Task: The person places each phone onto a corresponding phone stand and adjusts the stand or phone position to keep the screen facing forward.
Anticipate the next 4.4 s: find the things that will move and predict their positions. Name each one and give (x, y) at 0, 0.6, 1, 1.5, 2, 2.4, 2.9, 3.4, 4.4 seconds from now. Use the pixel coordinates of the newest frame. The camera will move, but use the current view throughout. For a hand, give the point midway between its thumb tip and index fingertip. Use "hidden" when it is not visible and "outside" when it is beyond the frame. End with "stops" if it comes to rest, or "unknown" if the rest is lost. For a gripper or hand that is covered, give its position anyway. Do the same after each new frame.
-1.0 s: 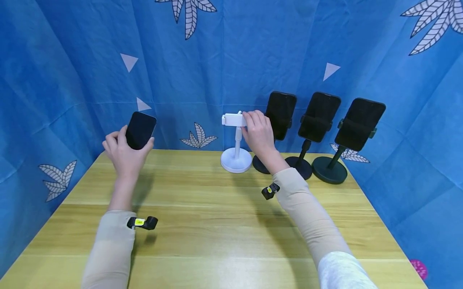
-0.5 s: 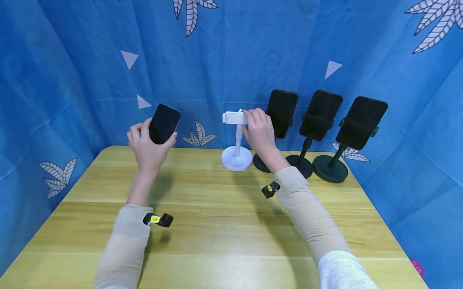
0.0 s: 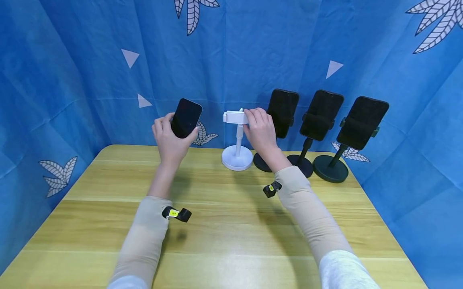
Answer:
black smartphone: (185, 119) (204, 116) (217, 114) (229, 116) (232, 116) (234, 116) (235, 115) (233, 113) (231, 112)
left hand: (189, 121) (208, 118) (220, 116) (231, 116) (234, 114) (237, 115) (238, 112) (236, 112) (234, 110)

